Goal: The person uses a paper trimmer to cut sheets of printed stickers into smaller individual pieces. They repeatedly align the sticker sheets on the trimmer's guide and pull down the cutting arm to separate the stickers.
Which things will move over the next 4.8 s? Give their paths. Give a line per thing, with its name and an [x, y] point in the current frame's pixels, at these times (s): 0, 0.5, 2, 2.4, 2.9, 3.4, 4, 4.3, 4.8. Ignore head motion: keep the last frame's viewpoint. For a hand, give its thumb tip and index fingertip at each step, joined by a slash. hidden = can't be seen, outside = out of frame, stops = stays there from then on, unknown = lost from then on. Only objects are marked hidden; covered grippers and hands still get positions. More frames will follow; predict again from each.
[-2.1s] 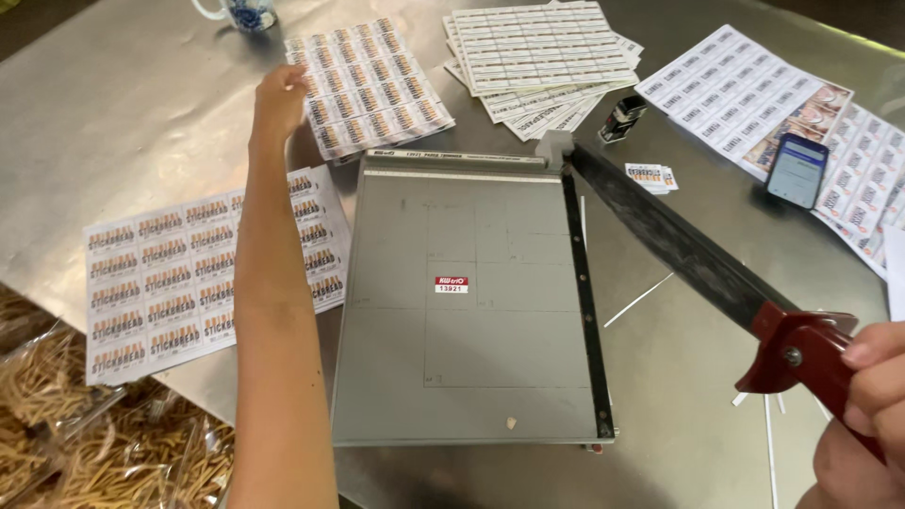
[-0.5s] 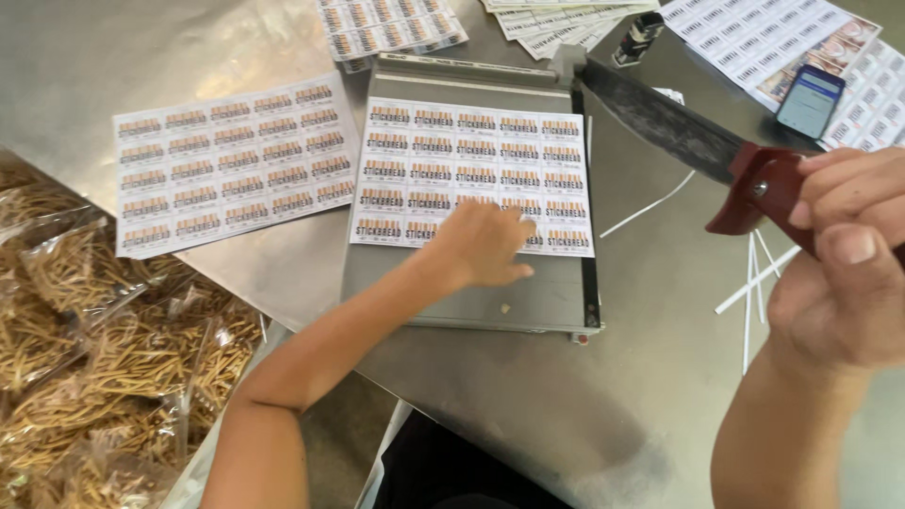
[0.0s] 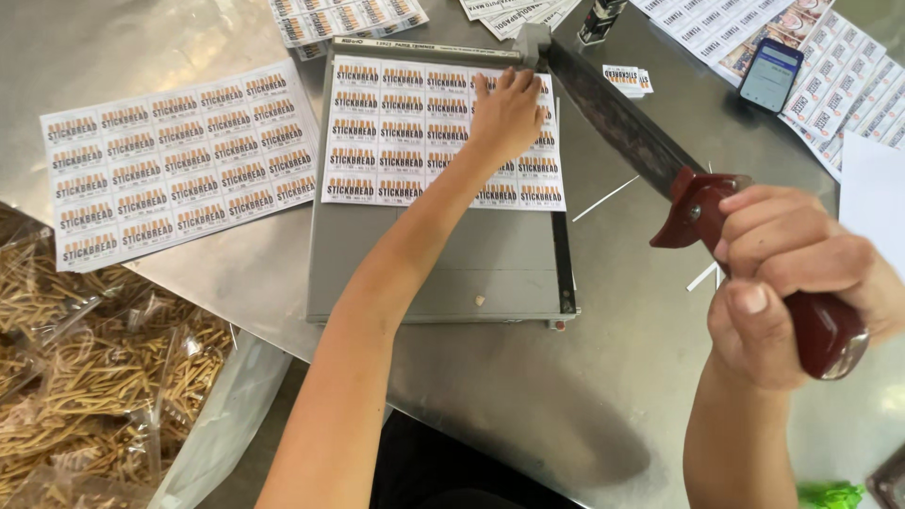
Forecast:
Stickbread sticker sheet: [443, 133] [443, 123] [440, 134] [441, 135] [440, 134] [439, 134] [440, 137] [431, 152] [469, 181]
trimmer blade arm with red handle: [673, 177] [661, 186] [620, 244] [616, 250] [607, 260] [600, 268] [580, 275] [656, 202] [657, 190]
left hand: [544, 109]/[536, 77] [541, 100]/[535, 68] [539, 109]/[532, 78] [538, 110]/[532, 78] [539, 111]/[533, 80] [536, 110]/[535, 83] [544, 108]/[534, 66] [538, 145]/[508, 98] [529, 139]/[513, 98]
right hand: [742, 278]/[767, 278] [718, 298]/[746, 298] [614, 372]/[640, 369] [611, 376]/[634, 375] [596, 385]/[621, 389] [587, 388]/[611, 396] [562, 394]/[580, 396] [727, 363]/[729, 332] [733, 317]/[748, 309]

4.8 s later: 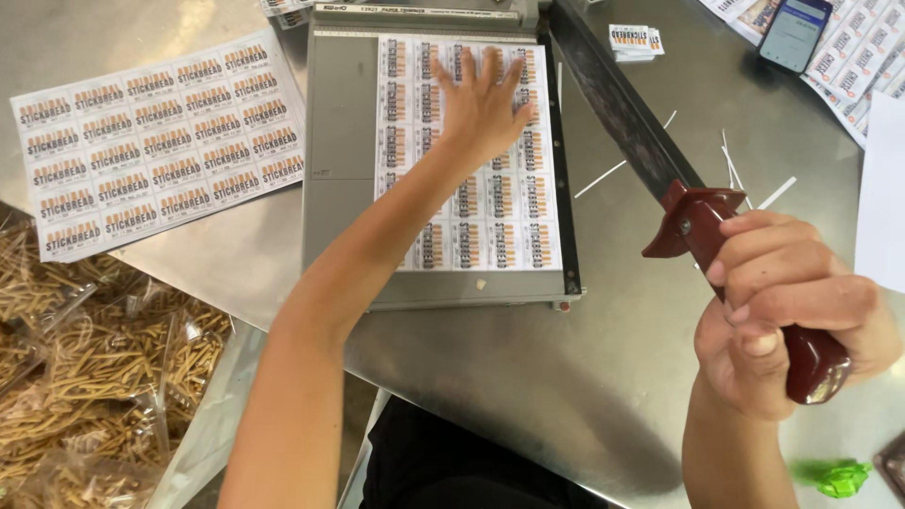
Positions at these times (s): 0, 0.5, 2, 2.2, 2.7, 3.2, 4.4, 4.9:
Stickbread sticker sheet: [467, 153] [479, 139] [480, 140] [480, 138] [481, 139] [479, 138] [481, 146] [450, 172]
trimmer blade arm with red handle: [667, 177] [667, 177] [636, 219] [630, 226] [623, 236] [609, 242] [586, 259] [665, 189]
left hand: [530, 107]/[512, 61] [541, 84]/[532, 37] [542, 88]/[529, 41] [542, 89]/[530, 43] [543, 92]/[532, 43] [541, 93]/[531, 42] [547, 96]/[530, 39] [537, 153]/[514, 87]
right hand: [747, 323]/[764, 311] [736, 322]/[751, 311] [646, 366]/[665, 356] [627, 373]/[648, 365] [613, 377]/[634, 374] [596, 379]/[617, 381] [567, 396]/[582, 389] [752, 388]/[750, 323]

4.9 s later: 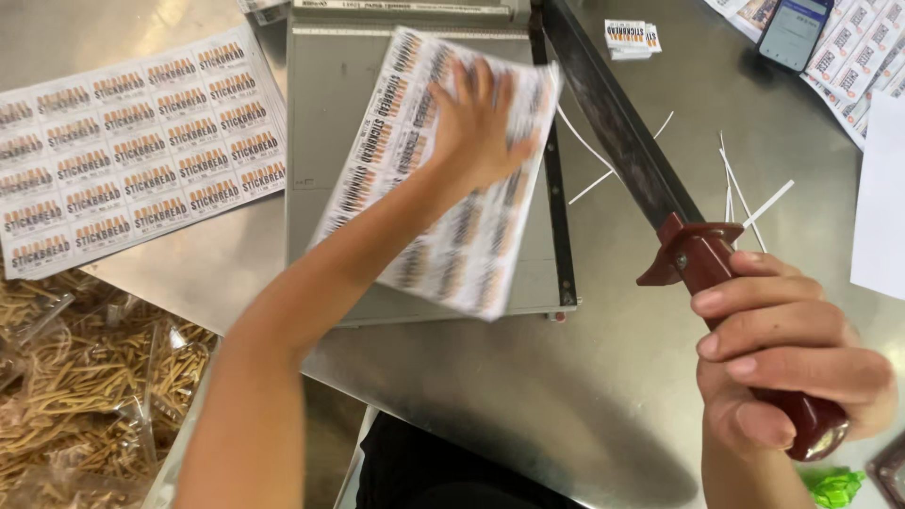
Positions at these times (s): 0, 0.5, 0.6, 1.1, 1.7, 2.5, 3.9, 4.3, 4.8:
Stickbread sticker sheet: [438, 167] [422, 121] [424, 116] [426, 95] [424, 94] [423, 94] [423, 93] [419, 89] [433, 161]
trimmer blade arm with red handle: [669, 205] [663, 199] [663, 199] [665, 200] [663, 203] [632, 233] [592, 248] [581, 248] [691, 223]
left hand: [530, 146]/[505, 75] [521, 106]/[516, 58] [526, 96]/[521, 46] [532, 76]/[524, 21] [531, 75]/[522, 22] [532, 79]/[521, 27] [533, 82]/[522, 30] [528, 79]/[498, 16] [489, 120]/[460, 62]
right hand: [760, 436]/[759, 356] [742, 413]/[743, 339] [740, 413]/[742, 341] [726, 409]/[729, 347] [723, 415]/[727, 353] [637, 400]/[651, 383] [569, 391]/[590, 395] [567, 395]/[583, 385] [778, 465]/[757, 375]

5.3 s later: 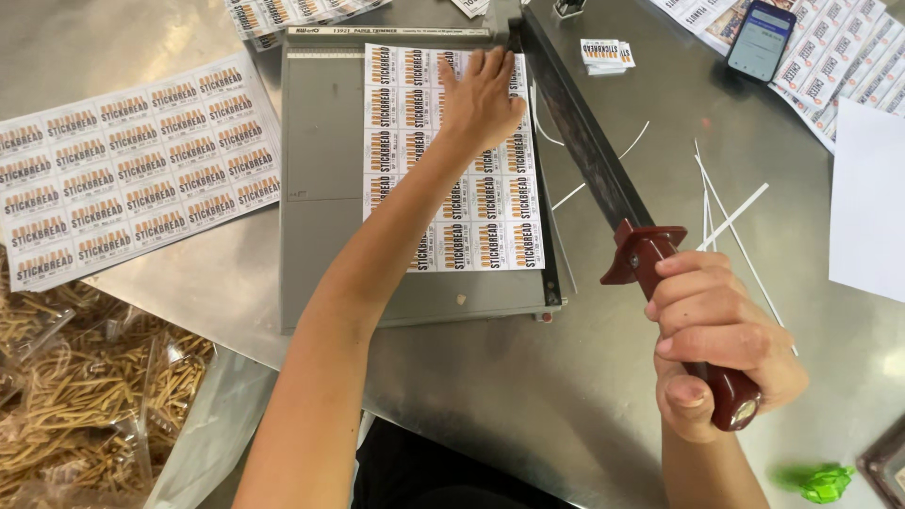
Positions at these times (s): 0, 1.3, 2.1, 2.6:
trimmer blade arm with red handle: [624, 211] [621, 204] [615, 209] [604, 237]
right hand: [691, 395]/[677, 339] [687, 379]/[674, 330] [672, 374]/[668, 335] [621, 390]/[628, 367]

